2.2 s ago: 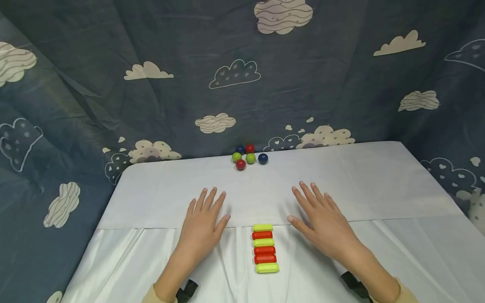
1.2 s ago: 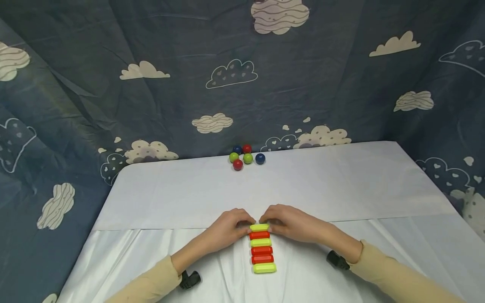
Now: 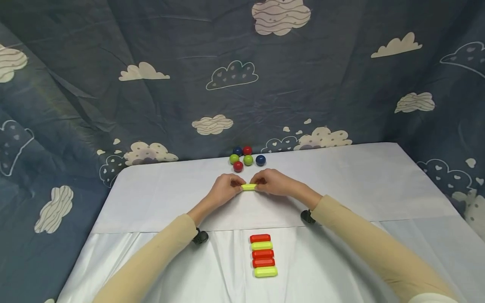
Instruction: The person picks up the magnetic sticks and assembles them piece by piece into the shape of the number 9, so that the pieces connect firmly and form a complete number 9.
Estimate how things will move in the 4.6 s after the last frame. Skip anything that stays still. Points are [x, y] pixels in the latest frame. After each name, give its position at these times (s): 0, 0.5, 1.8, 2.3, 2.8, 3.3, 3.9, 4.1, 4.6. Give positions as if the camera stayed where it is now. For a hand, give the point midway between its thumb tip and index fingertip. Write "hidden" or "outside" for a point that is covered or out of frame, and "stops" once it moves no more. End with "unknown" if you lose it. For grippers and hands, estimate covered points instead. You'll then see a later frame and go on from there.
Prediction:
blue magnetic ball: [261, 160] [261, 160] [264, 179] stops
red magnetic ball: [238, 167] [238, 167] [238, 167] [238, 167] [238, 167] [238, 167] [233, 180] stops
left hand: [251, 186] [254, 185] [254, 185] [254, 184] [250, 176] [248, 167] [241, 181] stops
right hand: [260, 187] [262, 178] [269, 180] stops

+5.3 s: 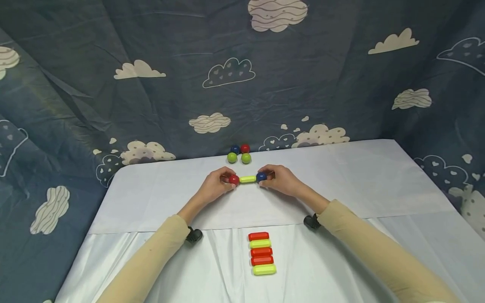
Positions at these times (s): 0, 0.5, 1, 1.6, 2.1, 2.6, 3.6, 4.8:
red magnetic stick: [258, 236] [258, 236] [259, 236] [253, 223] [232, 198] [234, 192] stops
left hand: [243, 180] [245, 185] [265, 233] [259, 222] [239, 195] [241, 191] [240, 191] [238, 155]

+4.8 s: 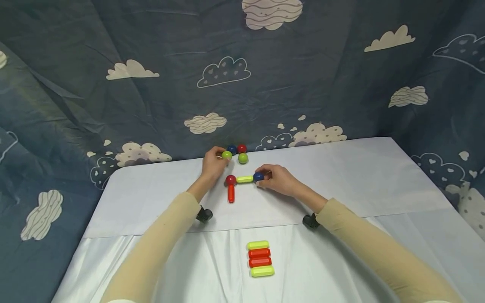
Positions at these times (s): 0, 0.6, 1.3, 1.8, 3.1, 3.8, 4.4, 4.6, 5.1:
green magnetic ball: [227, 156] [227, 206] stops
yellow magnetic stick: [258, 245] [258, 245] [258, 245] [258, 245] [258, 245] [258, 245] [257, 244] [257, 231] [247, 205]
left hand: [235, 156] [235, 204] stops
right hand: [263, 178] [263, 178] [252, 181] [241, 196] [239, 192] [263, 233] [267, 242] [266, 229] [255, 205]

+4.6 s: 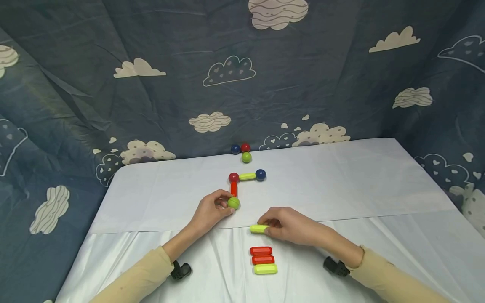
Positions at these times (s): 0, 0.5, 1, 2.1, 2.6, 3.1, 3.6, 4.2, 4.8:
yellow magnetic stick: [260, 229] [250, 204] stops
red magnetic stick: [261, 251] [261, 251] [261, 251] [259, 249] [260, 216] [264, 187] stops
right hand: [269, 228] [258, 203] [256, 201] [262, 248] [265, 215] [270, 185] stops

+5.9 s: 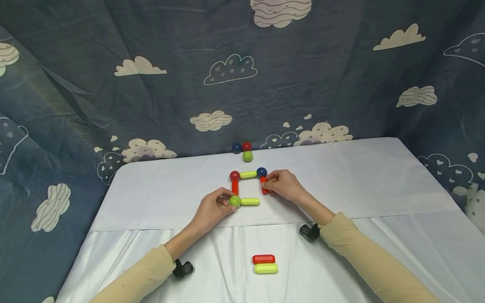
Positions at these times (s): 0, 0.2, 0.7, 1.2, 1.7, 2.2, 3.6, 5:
green magnetic ball: [248, 157] [248, 157] [248, 157] [248, 157] [255, 163] [267, 195] hidden [264, 200]
right hand: [270, 183] [272, 179] [259, 156] [253, 158] [260, 165] [272, 197] unknown

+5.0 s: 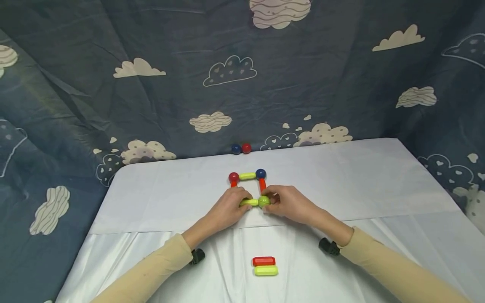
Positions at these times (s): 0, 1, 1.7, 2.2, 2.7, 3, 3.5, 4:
left hand: [259, 202] [259, 202] [259, 202] [259, 202] [259, 202] [263, 213] [273, 255] [273, 259]
right hand: [269, 200] [268, 187] [268, 187] [271, 191] [268, 201] stops

